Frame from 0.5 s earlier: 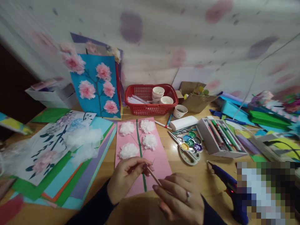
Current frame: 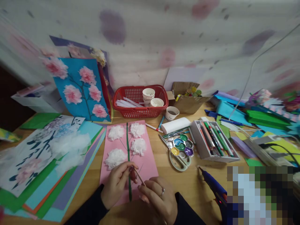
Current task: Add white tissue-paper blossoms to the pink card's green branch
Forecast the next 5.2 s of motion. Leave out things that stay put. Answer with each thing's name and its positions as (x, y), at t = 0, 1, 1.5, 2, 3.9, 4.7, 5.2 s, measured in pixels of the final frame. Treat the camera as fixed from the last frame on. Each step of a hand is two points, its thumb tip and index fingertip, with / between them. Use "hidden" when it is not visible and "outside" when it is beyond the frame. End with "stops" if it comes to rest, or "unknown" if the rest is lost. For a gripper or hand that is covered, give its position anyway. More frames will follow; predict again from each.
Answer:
wooden craft stick: (140, 178) (131, 173) (105, 181) (82, 189) stops
blue hot glue gun: (217, 188) (217, 188) (217, 188) (223, 193) (156, 166) (158, 168) (157, 169)
left hand: (132, 167)/(136, 170) (115, 165)/(125, 163) (111, 172)/(108, 182) (117, 190)/(126, 181) (111, 190)/(125, 185) stops
right hand: (143, 197)/(139, 189) (125, 192)/(114, 185) unknown

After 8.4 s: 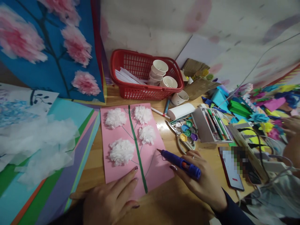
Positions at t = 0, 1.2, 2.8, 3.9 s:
blue hot glue gun: (181, 163) (181, 169) (196, 163) (185, 167)
right hand: (172, 167)/(179, 171) (174, 171)/(183, 178) (191, 168)/(181, 157) (179, 170)/(174, 171)

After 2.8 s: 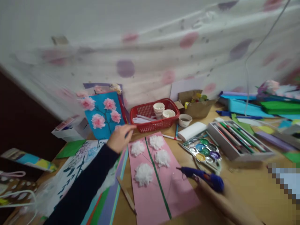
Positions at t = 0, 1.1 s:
blue hot glue gun: (203, 177) (195, 182)
left hand: (130, 131)/(136, 128) (124, 143)/(123, 143)
right hand: (198, 181)/(189, 173) (188, 185)/(189, 190)

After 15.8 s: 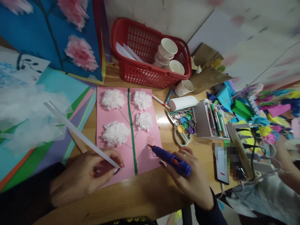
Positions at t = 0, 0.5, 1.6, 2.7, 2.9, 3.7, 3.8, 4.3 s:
blue hot glue gun: (172, 161) (192, 162) (189, 158) (172, 145) (171, 144) (170, 143) (170, 143) (170, 146)
long translucent glue stick: hidden (56, 106) outside (271, 188) (268, 182) (263, 179) (262, 179) (258, 184)
right hand: (164, 163)/(173, 170) (184, 166)/(174, 159) (179, 162)/(183, 156) (165, 147)/(170, 155) (164, 146)/(167, 153) (164, 145)/(169, 153) (163, 146)/(169, 154) (163, 148)/(167, 155)

